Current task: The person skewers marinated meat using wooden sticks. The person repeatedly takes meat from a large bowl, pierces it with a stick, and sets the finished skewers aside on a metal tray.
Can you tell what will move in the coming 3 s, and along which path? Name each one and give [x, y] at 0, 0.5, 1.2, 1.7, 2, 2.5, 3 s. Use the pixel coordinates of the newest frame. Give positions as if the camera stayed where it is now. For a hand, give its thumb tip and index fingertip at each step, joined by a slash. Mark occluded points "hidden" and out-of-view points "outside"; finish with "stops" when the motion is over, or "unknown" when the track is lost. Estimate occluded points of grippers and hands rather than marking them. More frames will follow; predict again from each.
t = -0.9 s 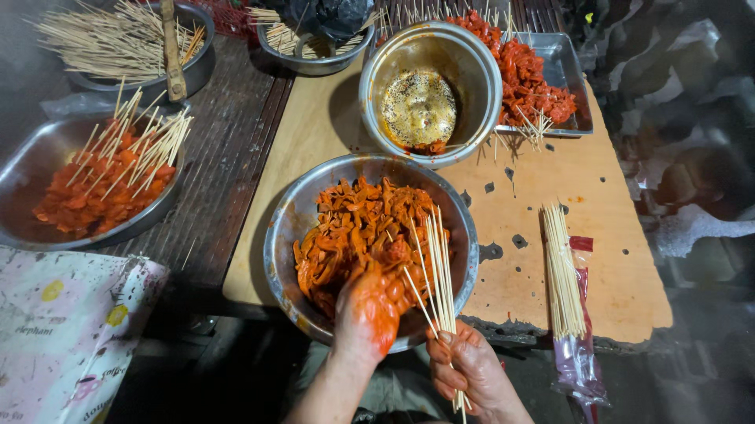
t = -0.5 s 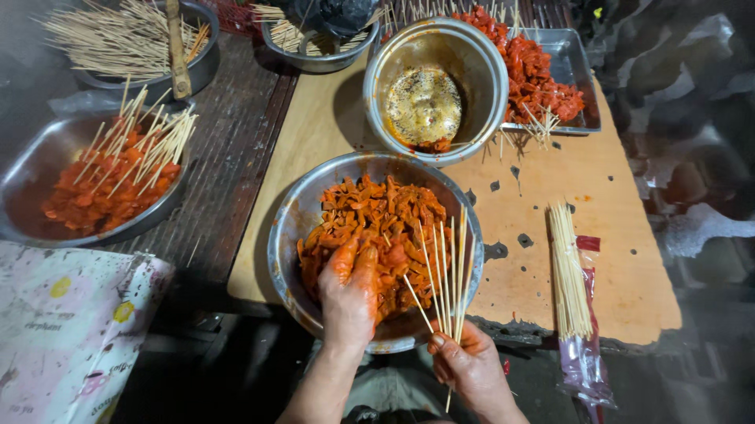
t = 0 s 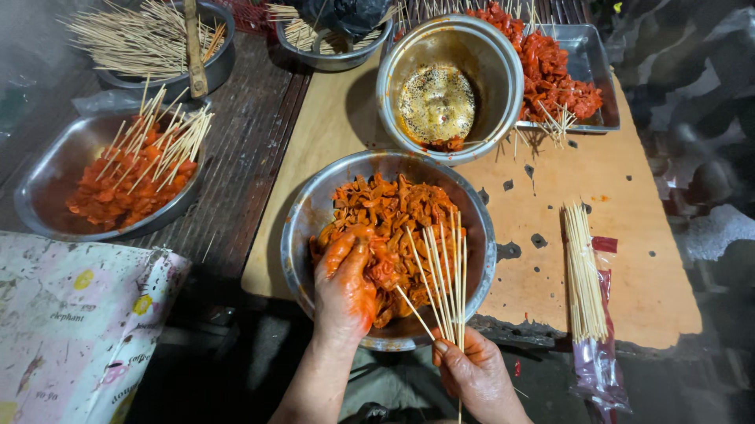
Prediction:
bunch of wooden skewers: [449, 304] [439, 304] [431, 305] [426, 306] [439, 306] [432, 293] [509, 292]
large steel bowl of marinated meat: [388, 249] [388, 249] [395, 252] [396, 252] [397, 254] [405, 251] [400, 257]
left hand: [361, 244]/[368, 233] [364, 261]/[375, 251] [356, 265]/[370, 248] [359, 278]/[381, 260] [335, 253]/[347, 231] [387, 269]/[397, 274] [333, 240]/[338, 229]
right hand: [444, 347]/[433, 340] [449, 354]/[440, 344] [441, 360]/[433, 344] [430, 362]/[423, 350] [435, 351]/[426, 344] [419, 338]/[418, 336] [490, 327]/[484, 326]

